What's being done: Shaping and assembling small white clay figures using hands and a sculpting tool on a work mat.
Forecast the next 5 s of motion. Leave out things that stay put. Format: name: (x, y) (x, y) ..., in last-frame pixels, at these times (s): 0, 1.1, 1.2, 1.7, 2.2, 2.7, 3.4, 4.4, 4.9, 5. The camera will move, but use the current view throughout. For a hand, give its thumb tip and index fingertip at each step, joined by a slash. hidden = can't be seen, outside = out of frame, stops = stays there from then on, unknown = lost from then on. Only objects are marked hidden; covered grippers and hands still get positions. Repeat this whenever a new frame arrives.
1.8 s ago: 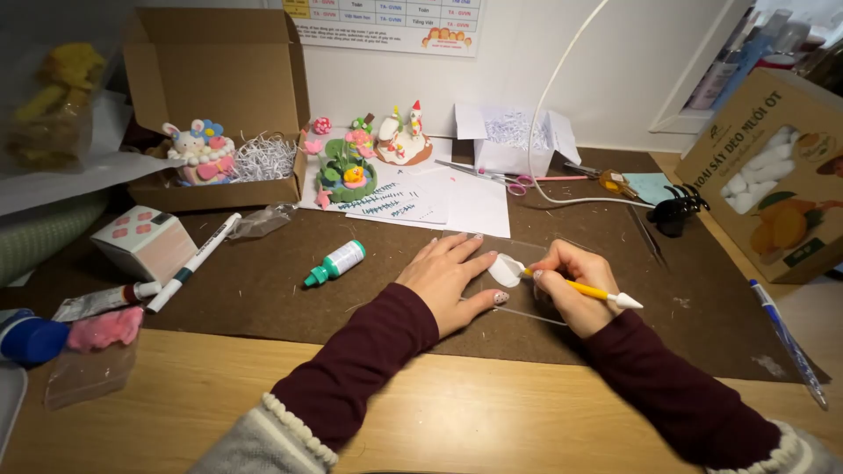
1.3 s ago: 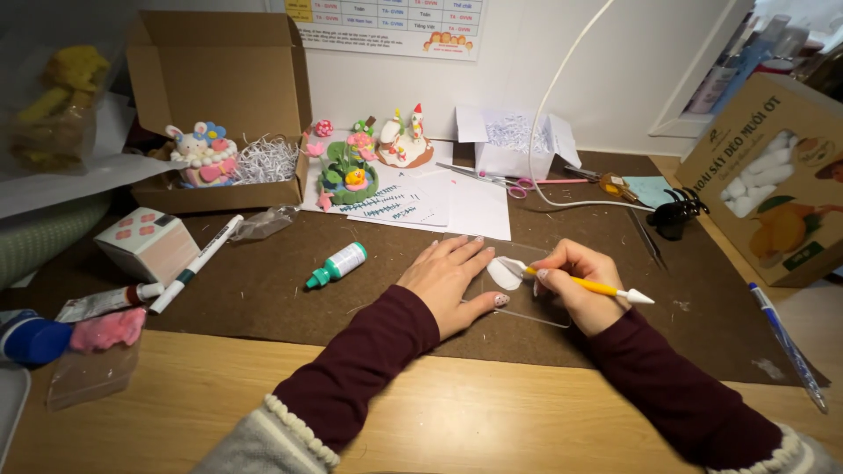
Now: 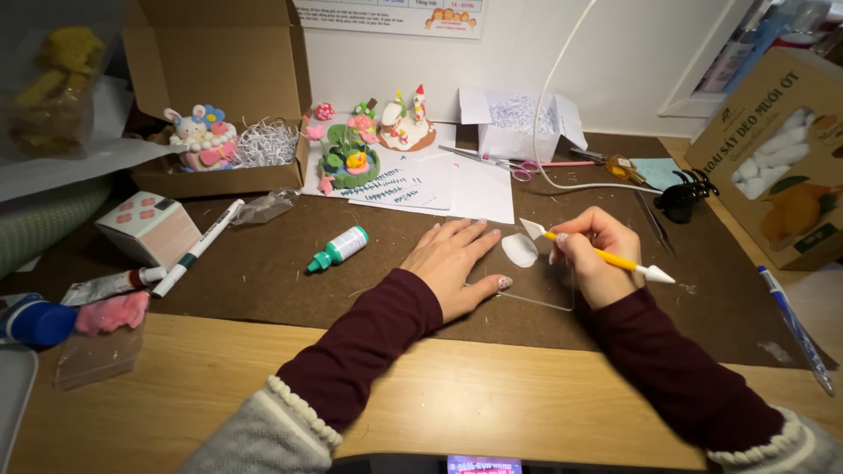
yellow sculpting tool with white tips: (597, 254) hidden hidden (729, 412) (675, 330) (550, 212) (567, 199) (566, 205) stops
small piece of white clay: (519, 250) (519, 250) (519, 250) (521, 254) (518, 257) (498, 206) (507, 209) (480, 195) (489, 202) (495, 204)
left hand: (504, 279)/(497, 234) (506, 276)/(500, 235) (509, 276)/(500, 232) (524, 263)/(512, 237) (524, 250)/(506, 253) (497, 209)/(491, 191) (495, 201)/(494, 194) (477, 193)/(480, 182) (486, 198)/(484, 202) (488, 202)/(484, 200)
right hand: (560, 238)/(552, 232) (701, 369)/(671, 359) (703, 391)/(674, 383) (661, 437)/(625, 445) (609, 294)/(584, 297) (501, 217)/(501, 196) (505, 211)/(512, 177) (524, 203)/(514, 188) (525, 204)/(514, 194) (526, 205)/(514, 195)

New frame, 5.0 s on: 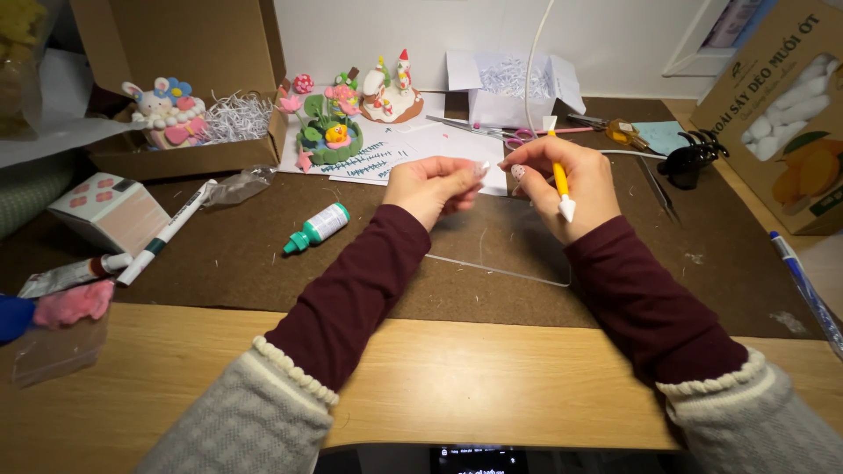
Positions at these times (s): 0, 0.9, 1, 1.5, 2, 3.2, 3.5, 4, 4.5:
small piece of white clay: (483, 167) (474, 168) (480, 164) (475, 158) (497, 180) (495, 182) (475, 157) (472, 167) (443, 159)
left hand: (480, 170)/(476, 169) (478, 165)/(490, 166) (483, 164)/(488, 170) (478, 158)/(475, 172) (491, 178)/(489, 183) (482, 172)/(491, 171) (477, 162)/(483, 176) (475, 168)/(479, 170) (444, 141)/(457, 177)

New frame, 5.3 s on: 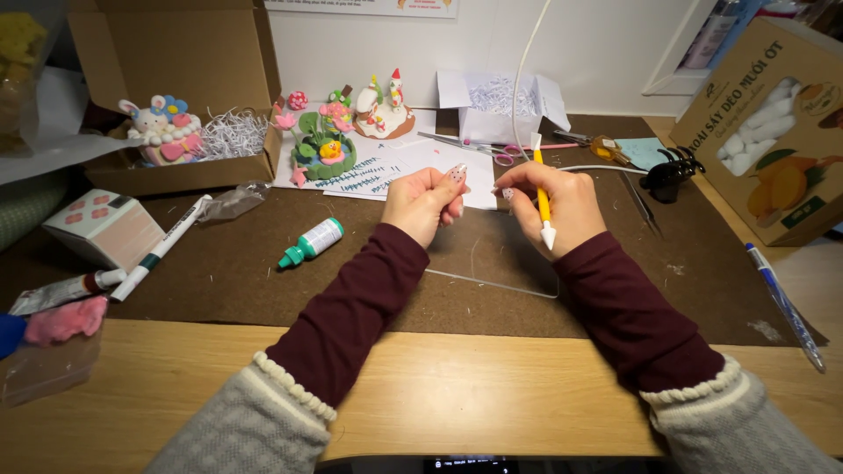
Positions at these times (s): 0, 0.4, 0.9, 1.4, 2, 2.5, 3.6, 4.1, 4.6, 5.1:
yellow sculpting tool with white tips: (543, 196) (542, 196) (542, 195) (542, 195) (543, 195) (543, 196) (541, 196) (542, 198) (559, 183) (559, 182)
small piece of white clay: (460, 176) (471, 177) (479, 192) (471, 187) (486, 209) (473, 206) (487, 203) stops
left hand: (462, 175)/(464, 192) (475, 170)/(470, 192) (470, 183)/(478, 180) (473, 189)/(481, 201) (492, 199)/(495, 215) (482, 191)/(484, 205) (489, 207)/(491, 211) (490, 200)/(495, 221) (492, 198)/(507, 201) (494, 211)/(492, 200)
right hand: (509, 194)/(500, 184) (510, 192)/(501, 184) (511, 192)/(501, 183) (512, 193)/(502, 184) (511, 193)/(501, 186) (512, 195)/(500, 186) (512, 193)/(502, 187) (510, 194)/(501, 187) (518, 176)/(506, 174) (519, 181)/(508, 175)

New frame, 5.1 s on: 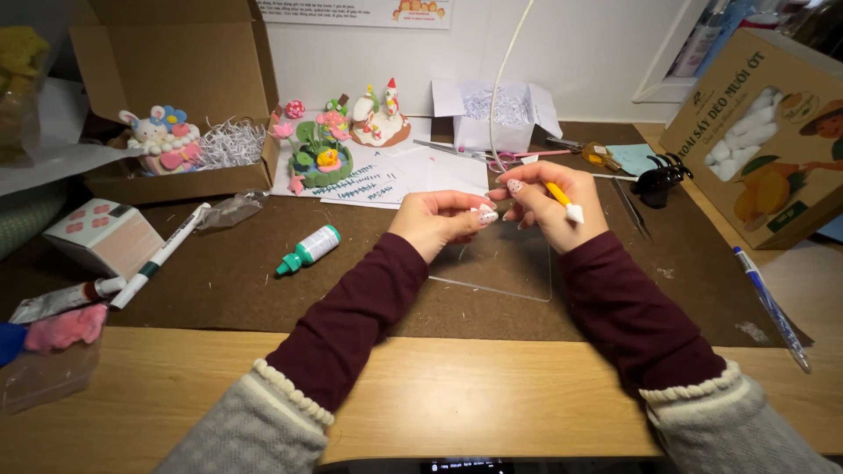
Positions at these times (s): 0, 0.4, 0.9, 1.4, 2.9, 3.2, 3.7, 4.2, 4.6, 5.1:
small piece of white clay: (486, 211) (484, 208) (473, 200) (470, 193) (484, 202) (484, 205) (481, 197) (479, 194) (485, 205) (477, 200)
left hand: (489, 217)/(487, 206) (486, 207)/(480, 202) (475, 201)/(478, 193) (466, 191)/(478, 188) (486, 201)/(492, 190) (482, 195)/(482, 190) (477, 192)/(477, 185) (483, 193)/(487, 206) (485, 204)/(482, 205) (477, 200)/(478, 183)

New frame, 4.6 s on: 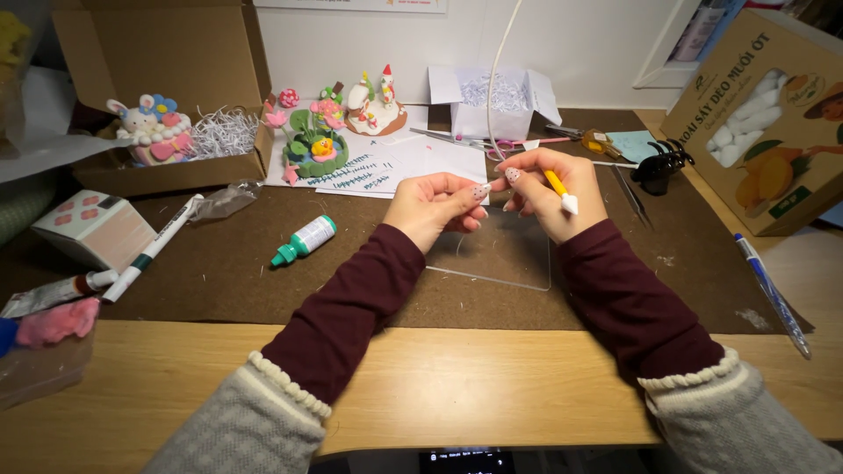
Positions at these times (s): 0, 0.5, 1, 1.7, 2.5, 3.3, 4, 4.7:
yellow sculpting tool with white tips: (551, 178) (550, 178) (549, 178) (548, 179) (547, 181) (560, 192) (552, 448) (571, 440)
small piece of white clay: (483, 194) (475, 188) (439, 162) (466, 180) (452, 164) (460, 176) (478, 181) (450, 178)
left hand: (483, 192)/(480, 193) (475, 188)/(476, 171) (443, 147)/(455, 183) (465, 175)/(463, 181) (456, 170)/(466, 182) (465, 171)/(463, 187) (479, 181)/(486, 214) (452, 179)/(452, 200)
right hand: (513, 177)/(500, 171) (512, 177)/(500, 172) (512, 179)/(498, 174) (510, 181)/(497, 176) (510, 183)/(497, 178) (519, 179)/(506, 171) (512, 445)/(502, 410) (541, 458)/(521, 396)

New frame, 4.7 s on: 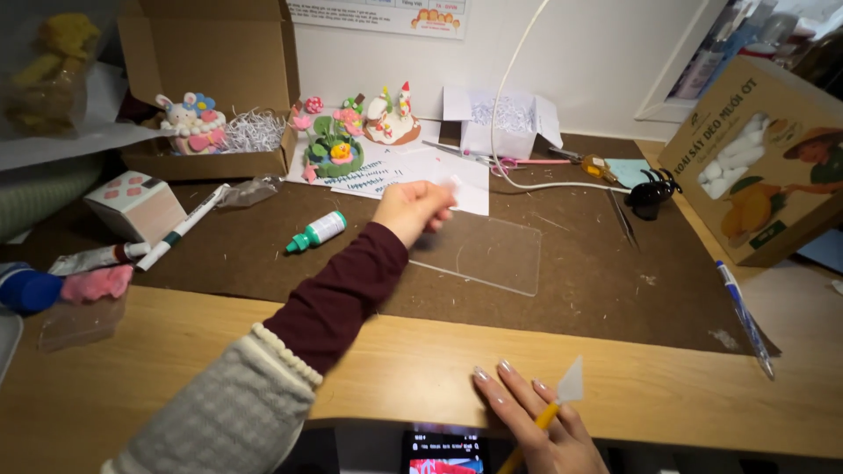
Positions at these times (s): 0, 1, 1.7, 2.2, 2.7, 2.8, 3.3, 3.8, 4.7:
yellow sculpting tool with white tips: (537, 427) (516, 205) (511, 212) (505, 214) (509, 215) (509, 214) (515, 209) (511, 210) (505, 218)
small piece of white clay: (452, 186) (483, 198) (479, 204) (474, 206) (476, 204) (476, 203) (475, 202) (486, 206) (472, 210)
left hand: (454, 187)/(453, 207) (486, 197)/(489, 206) (482, 196)/(483, 211) (475, 202)/(478, 212) (473, 198)/(477, 211) (473, 197)/(479, 211) (473, 199)/(476, 210) (489, 204)/(487, 219) (472, 196)/(468, 207)
right hand: (509, 442)/(495, 384) (485, 203)/(468, 179) (476, 209)/(476, 194) (471, 210)/(471, 198) (475, 209)/(475, 199) (475, 208)/(474, 199) (477, 207)/(478, 195) (477, 210)/(481, 207) (465, 222)/(468, 201)

